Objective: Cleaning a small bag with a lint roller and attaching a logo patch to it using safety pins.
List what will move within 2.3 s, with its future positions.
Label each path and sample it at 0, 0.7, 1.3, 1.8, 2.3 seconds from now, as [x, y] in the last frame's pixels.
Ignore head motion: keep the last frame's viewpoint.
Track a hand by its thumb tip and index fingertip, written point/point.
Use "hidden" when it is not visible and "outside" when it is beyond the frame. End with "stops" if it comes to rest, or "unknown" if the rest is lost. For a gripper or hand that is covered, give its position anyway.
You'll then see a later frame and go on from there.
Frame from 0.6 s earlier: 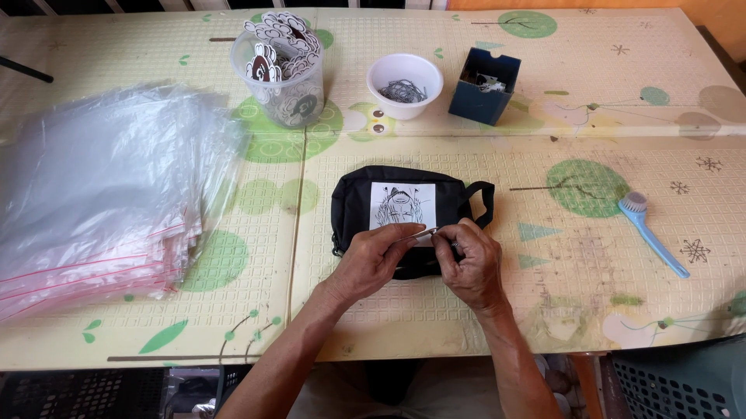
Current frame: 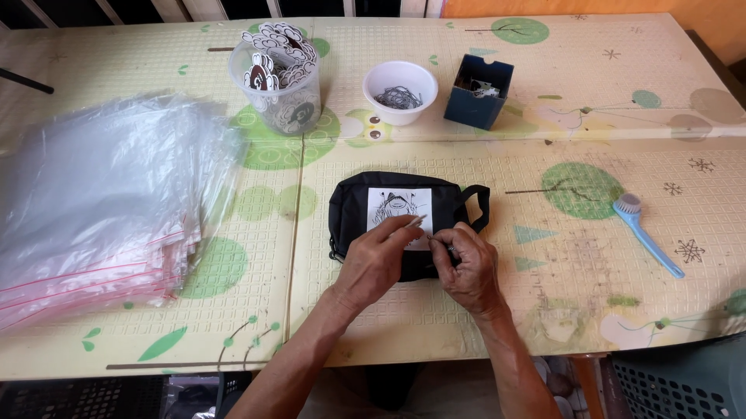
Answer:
brown and white logo patch: [416, 222] [425, 223] [418, 231] [429, 233] [431, 237]
left hand: [411, 236]/[425, 229] [426, 238]/[426, 240] [419, 242]/[421, 211] [415, 246]/[429, 231] [416, 247]/[432, 233]

